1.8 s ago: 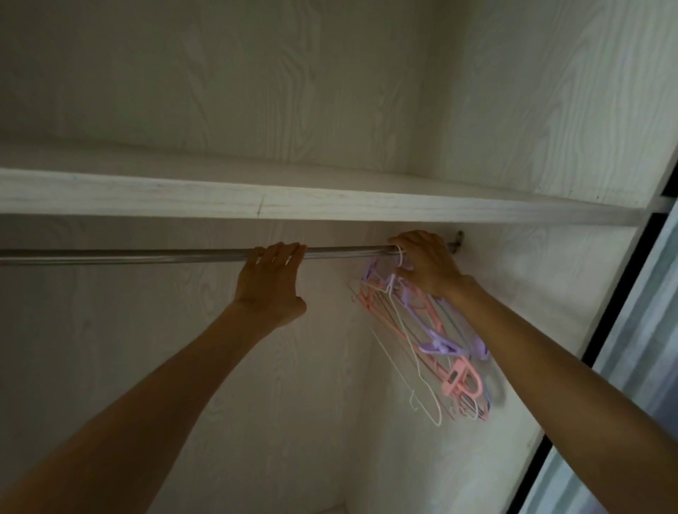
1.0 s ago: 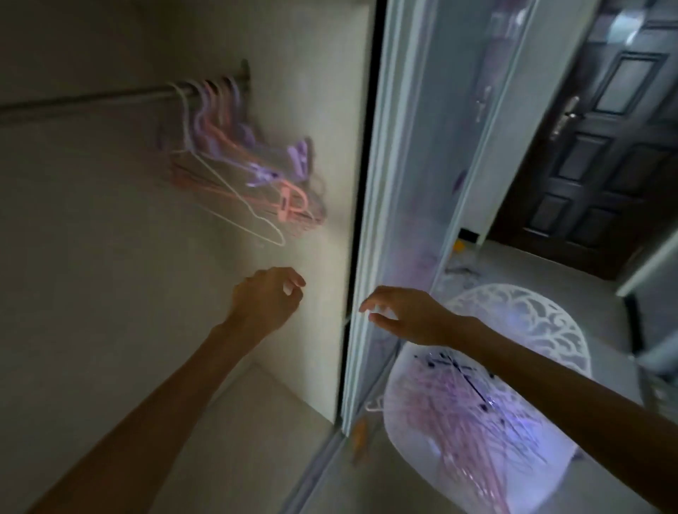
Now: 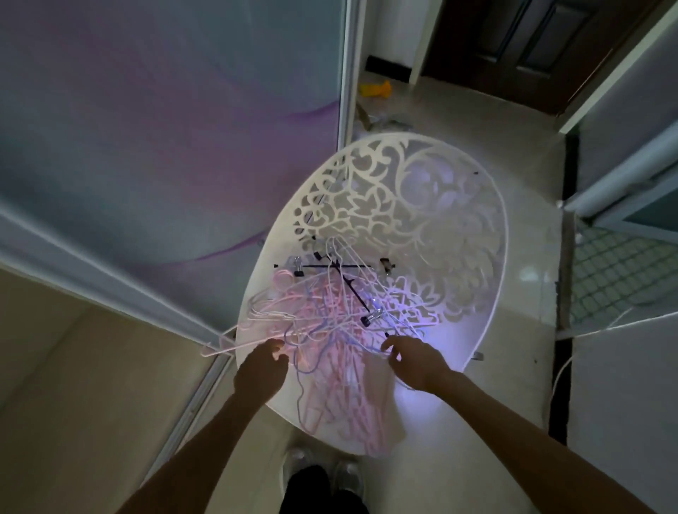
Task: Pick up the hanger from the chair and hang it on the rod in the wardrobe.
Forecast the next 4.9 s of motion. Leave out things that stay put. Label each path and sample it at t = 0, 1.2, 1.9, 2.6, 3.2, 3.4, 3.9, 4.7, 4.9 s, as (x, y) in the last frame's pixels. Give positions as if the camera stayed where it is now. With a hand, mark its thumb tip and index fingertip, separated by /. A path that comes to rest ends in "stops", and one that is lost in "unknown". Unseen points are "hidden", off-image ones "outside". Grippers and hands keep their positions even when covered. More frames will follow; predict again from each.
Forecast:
white wire hanger: (347, 270) (347, 270) (347, 270) (347, 270) (347, 270) (347, 270) (349, 280) (424, 277) (428, 270)
white wire hanger: hidden (336, 333) (344, 321) (353, 291) (296, 314) (290, 351) (291, 340) (283, 324) (277, 327)
left hand: (282, 355)/(282, 345) (303, 333)/(293, 331) (329, 310)/(328, 300) (339, 262)/(349, 265) (320, 272)/(325, 291) (323, 282)/(321, 295) (321, 281)/(319, 287) (282, 270)/(285, 264) (257, 278)/(267, 263)
right hand: (391, 352)/(381, 344) (386, 329)/(390, 322) (383, 316)/(397, 314) (406, 320)/(402, 331) (385, 318)/(383, 315) (374, 325)/(383, 309) (364, 357)/(374, 339) (430, 281)/(420, 284) (433, 274)/(422, 282)

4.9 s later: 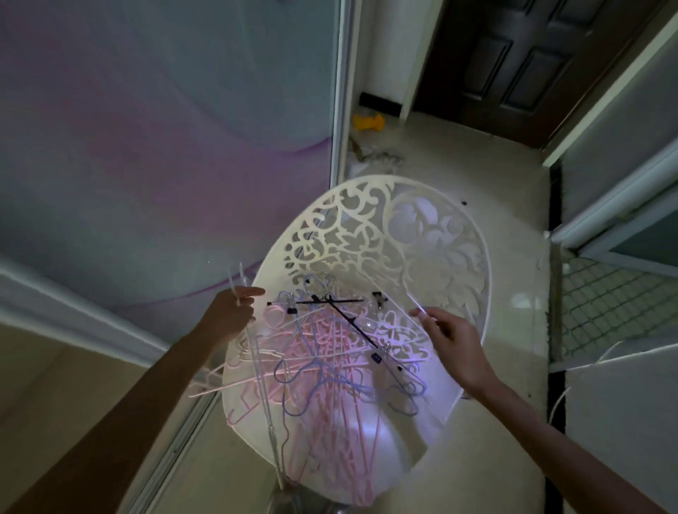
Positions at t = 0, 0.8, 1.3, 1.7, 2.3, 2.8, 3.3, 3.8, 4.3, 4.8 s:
white wire hanger: (411, 315) outside hidden hidden hidden hidden hidden hidden hidden hidden
white wire hanger: (260, 366) outside hidden hidden hidden hidden hidden hidden hidden hidden
left hand: (240, 314)/(251, 297) outside unknown
right hand: (420, 311)/(409, 319) outside unknown

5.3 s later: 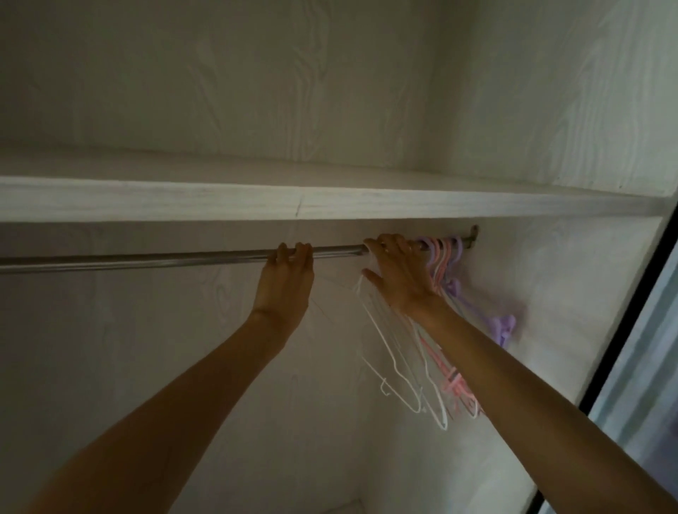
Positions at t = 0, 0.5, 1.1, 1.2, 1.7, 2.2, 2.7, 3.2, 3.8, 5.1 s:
white wire hanger: (383, 339) (406, 355) (408, 342) (408, 342) hidden hidden hidden hidden hidden hidden
left hand: (299, 275)/(306, 234) (302, 287)/(308, 238) outside outside outside outside outside outside outside outside
right hand: (366, 267)/(368, 238) (409, 287)/(402, 252) outside outside outside outside outside outside outside outside

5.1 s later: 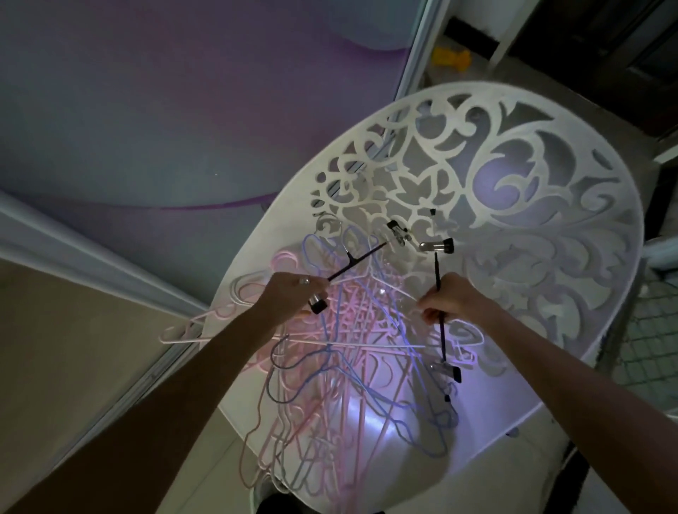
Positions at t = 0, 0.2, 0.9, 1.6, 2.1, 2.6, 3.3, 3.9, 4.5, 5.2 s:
black clip hanger: (440, 305) (438, 295) (440, 288) (445, 292) (440, 281) (437, 281) (438, 284) (474, 268) (457, 309) outside
black clip hanger: (353, 263) (344, 267) (343, 287) (333, 309) (324, 308) (322, 310) (324, 322) (323, 335) (310, 317) outside
left hand: (324, 290)/(324, 294) (324, 293)/(327, 304) (318, 310)/(324, 320) (344, 273)/(337, 267) (367, 299)/(397, 280) (357, 311)/(387, 292) (372, 304)/(390, 294) (356, 286)/(389, 270) (345, 257)/(364, 232) unknown
right hand: (420, 311)/(424, 314) (425, 294)/(420, 308) (419, 281)/(418, 283) (425, 291)/(423, 292) (428, 277)/(421, 278) (423, 274)/(417, 275) (420, 281)/(412, 279) (449, 265)/(438, 263) (433, 303)/(422, 309) unknown

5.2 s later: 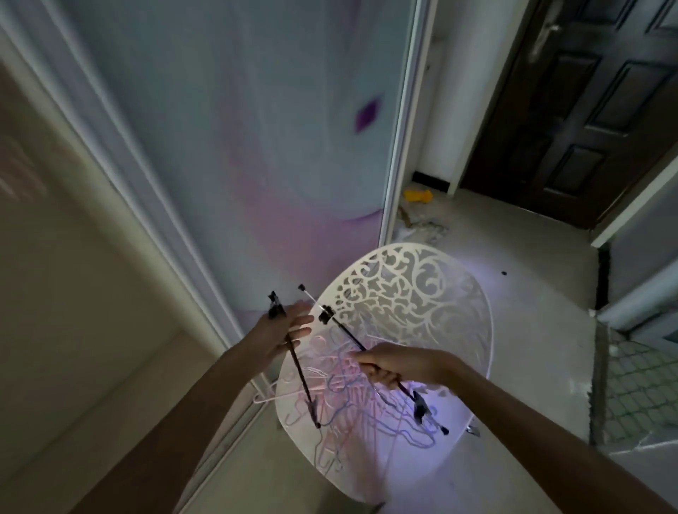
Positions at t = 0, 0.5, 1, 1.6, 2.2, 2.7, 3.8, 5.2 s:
black clip hanger: (373, 358) (277, 367) outside outside outside outside outside outside
black clip hanger: (296, 360) outside outside outside outside outside outside outside
left hand: (302, 302)/(314, 309) (194, 426)/(214, 463) outside outside outside outside outside unknown
right hand: (347, 352)/(375, 365) (248, 409)/(294, 386) outside outside outside outside outside outside

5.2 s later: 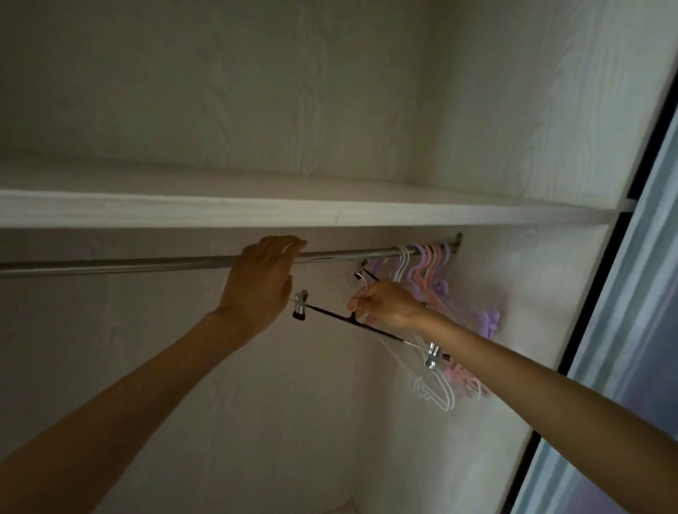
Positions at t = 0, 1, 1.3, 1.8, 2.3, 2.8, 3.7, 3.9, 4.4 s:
black clip hanger: (355, 322) (372, 290) (371, 294) (390, 292) (392, 297) hidden hidden hidden hidden
left hand: (283, 281)/(299, 244) (282, 262)/(293, 261) (291, 262)/(301, 252) (290, 270)/(297, 261) (406, 406)/(400, 389) outside outside outside outside
right hand: (360, 303)/(352, 311) (389, 248)/(396, 260) (383, 260)/(372, 247) (398, 269)/(394, 243) (485, 453)/(471, 444) outside outside outside outside

